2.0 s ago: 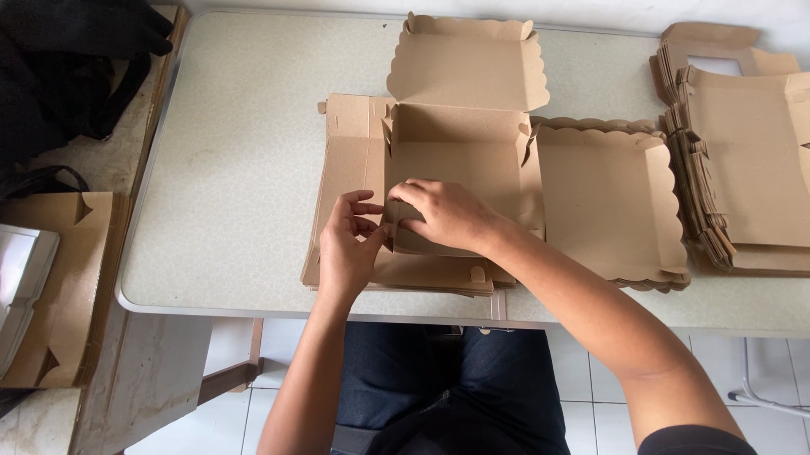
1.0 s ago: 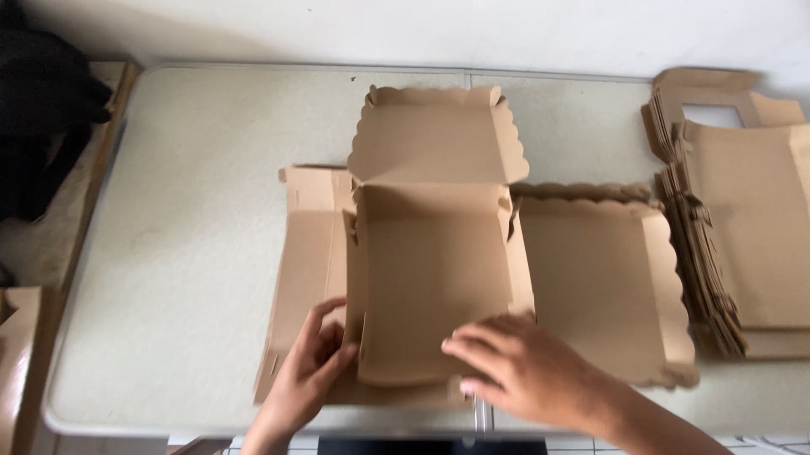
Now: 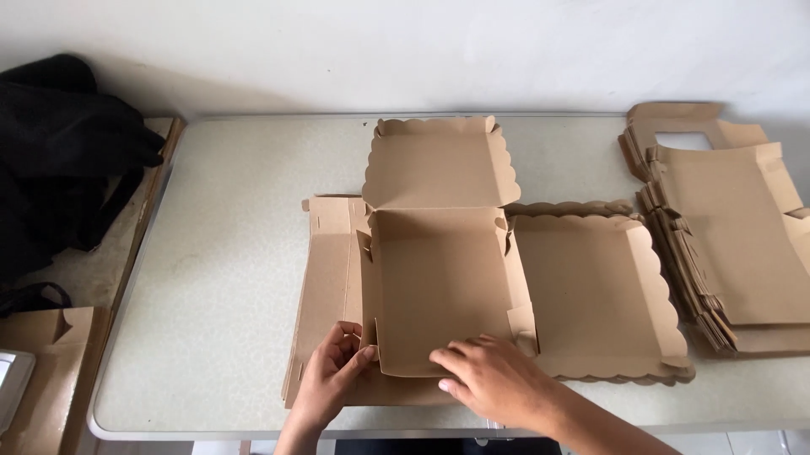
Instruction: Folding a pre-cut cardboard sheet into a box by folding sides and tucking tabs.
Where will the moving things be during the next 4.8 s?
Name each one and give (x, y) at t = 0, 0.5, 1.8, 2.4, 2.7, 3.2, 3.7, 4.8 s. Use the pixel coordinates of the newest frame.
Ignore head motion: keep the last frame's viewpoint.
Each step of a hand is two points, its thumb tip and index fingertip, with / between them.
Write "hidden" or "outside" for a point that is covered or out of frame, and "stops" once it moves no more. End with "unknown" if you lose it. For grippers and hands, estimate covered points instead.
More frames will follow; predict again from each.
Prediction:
brown cardboard box with scalloped lid: (444, 250) (449, 240) (451, 245) (448, 244) (450, 239) (451, 228) stops
left hand: (374, 347)/(369, 344) (384, 331)/(383, 349) (398, 334)/(385, 356) (371, 255)/(371, 256) (370, 273)/(367, 256) (370, 234)/(372, 241) (374, 237)/(383, 246) (380, 235)/(381, 246)
right hand: (442, 381)/(437, 362) (402, 343)/(427, 347) (404, 342)/(403, 351) (380, 221)/(402, 233) (376, 208)/(388, 224) (391, 221)/(401, 237) (397, 231)/(407, 241) (393, 234)/(403, 247)

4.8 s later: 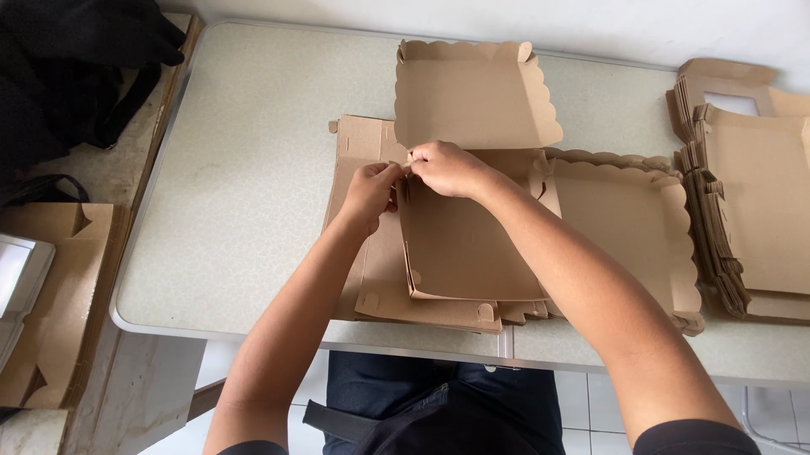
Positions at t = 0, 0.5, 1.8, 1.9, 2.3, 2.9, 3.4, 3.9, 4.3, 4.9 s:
right hand: (419, 168)/(429, 183) (412, 165)/(422, 181) (407, 189)/(413, 195) (409, 189)/(413, 193) (420, 169)/(419, 172) (413, 175)/(418, 179) (455, 153)/(454, 147) (541, 157)/(543, 156) (544, 163)/(549, 149) (542, 169)/(555, 175)

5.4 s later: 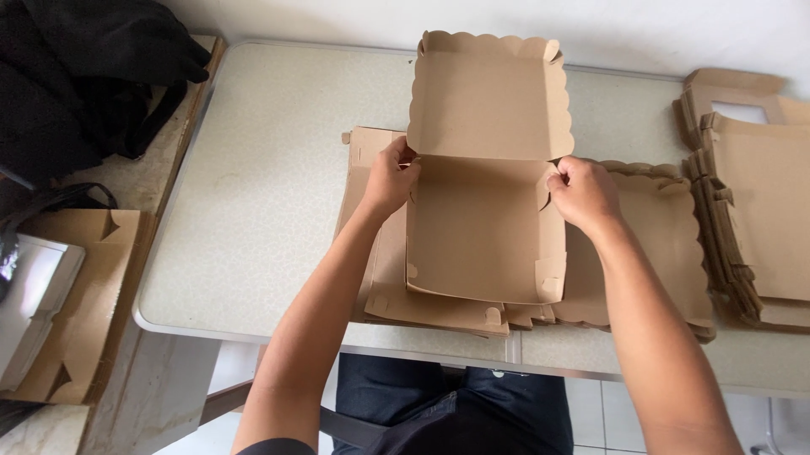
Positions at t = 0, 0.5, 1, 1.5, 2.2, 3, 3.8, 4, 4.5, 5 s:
brown cardboard box with scalloped lid: (487, 168) (489, 157) (495, 161) (491, 154) (493, 177) (491, 211) (496, 188) (500, 185) (469, 164) (459, 188)
left hand: (412, 167)/(419, 154) (419, 171)/(424, 141) (421, 165)/(433, 150) (413, 163)/(407, 172) (418, 170)/(432, 155) (421, 159)/(430, 110) (411, 90)/(434, 81) (415, 80)/(441, 74) (395, 37)/(417, 20) (372, 118)/(334, 86)
right hand: (553, 179)/(561, 187) (572, 135)/(577, 113) (616, 97)/(619, 92) (590, 127)/(602, 105) (558, 179)/(558, 184) (554, 185)/(554, 194) (613, 166)/(643, 140) (650, 126)/(655, 112) (615, 108)/(628, 94) (590, 132)/(594, 140)

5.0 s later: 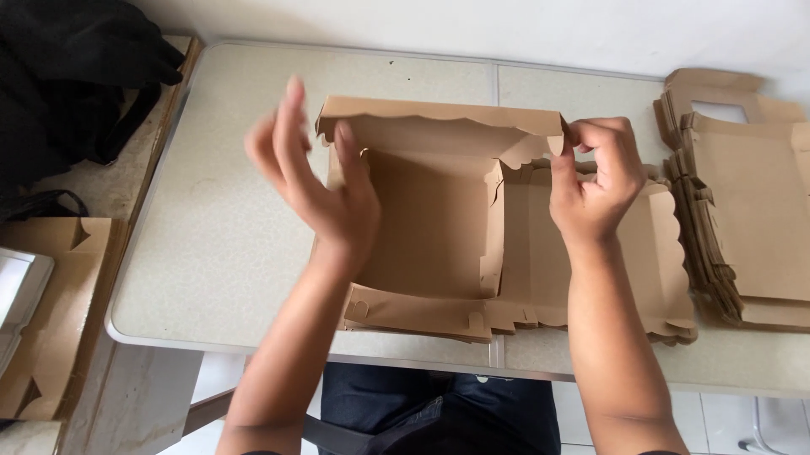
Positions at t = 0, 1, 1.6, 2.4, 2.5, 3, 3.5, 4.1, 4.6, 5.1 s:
brown cardboard box with scalloped lid: (433, 192) (420, 186) (415, 171) (410, 184) (410, 187) (414, 180) (417, 183) (424, 168) (449, 177) (466, 166)
left hand: (334, 122)/(290, 89) (515, 144)/(511, 142) (505, 129)/(507, 131) (505, 149)/(503, 140) (506, 153)/(501, 142) (502, 158)/(489, 143) (514, 143)/(511, 140) (513, 135)/(507, 131) (525, 139)/(507, 109) (417, 105)/(429, 75)
right hand: (562, 134)/(567, 143) (538, 124)/(541, 124) (527, 125)/(527, 126) (529, 127)/(527, 128) (527, 128)/(528, 129) (521, 137)/(527, 142) (529, 136)/(540, 134) (529, 126)/(529, 134) (591, 111)/(588, 124) (641, 94)/(643, 114)

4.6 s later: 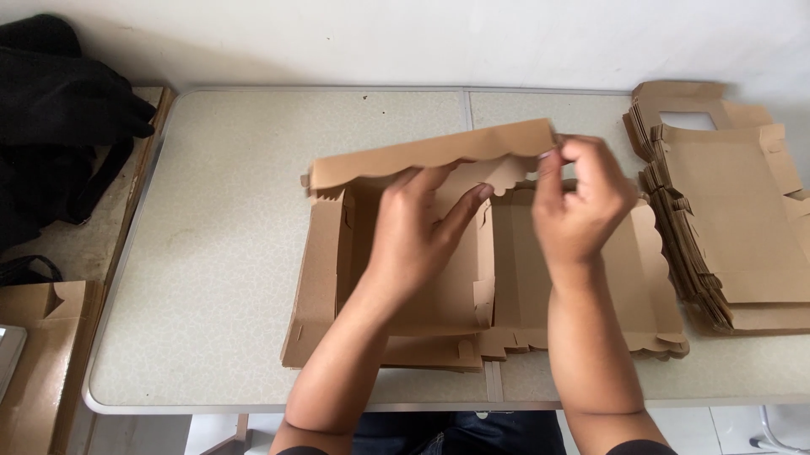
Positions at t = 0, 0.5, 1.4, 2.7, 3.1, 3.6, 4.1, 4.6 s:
brown cardboard box with scalloped lid: (424, 221) (441, 208) (478, 238) (481, 241) (482, 242) (485, 239) (493, 238) (465, 213)
left hand: (494, 183)/(474, 153) (383, 159)/(391, 132) (455, 186)/(475, 180) (459, 187)/(471, 183) (468, 189)/(474, 185) (489, 207)/(494, 193) (479, 202)/(468, 187) (373, 149)/(377, 144)
right hand: (558, 146)/(557, 159) (606, 122)/(611, 141) (515, 204)/(533, 187) (496, 200)/(523, 186) (501, 199)/(529, 177) (516, 195)/(546, 176) (506, 201)/(554, 153) (567, 164)/(632, 87)

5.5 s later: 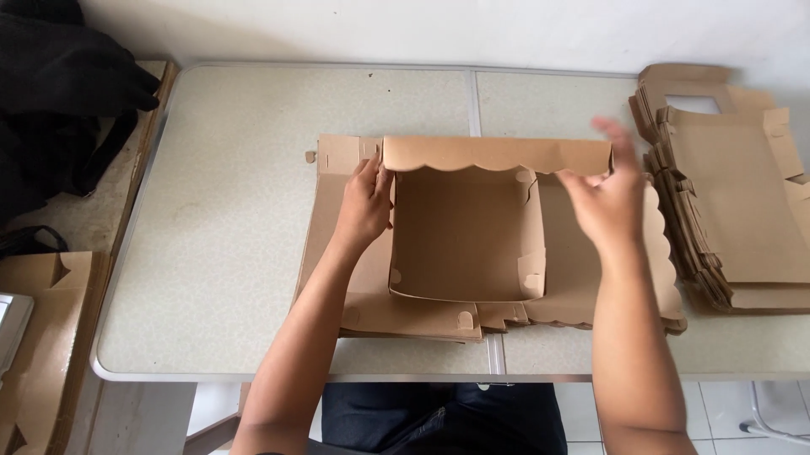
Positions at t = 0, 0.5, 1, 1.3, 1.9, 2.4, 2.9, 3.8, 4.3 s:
brown cardboard box with scalloped lid: (472, 215) (478, 194) (480, 187) (479, 165) (484, 218) (475, 224) (471, 228) (488, 185) (494, 156)
left hand: (386, 163)/(395, 161) (392, 160)/(397, 186) (392, 158)/(396, 185) (392, 150)/(396, 174) (388, 173)/(401, 161) (390, 188)/(402, 155) (387, 301)/(388, 211) (401, 175)/(395, 124) (398, 143)/(399, 96)
right hand: (565, 169)/(602, 121) (531, 182)/(544, 187) (541, 184)/(546, 185) (538, 185)/(543, 181) (544, 184)/(539, 166) (545, 202)/(550, 159) (531, 310)/(546, 244) (556, 205)/(597, 161) (568, 175)/(614, 122)

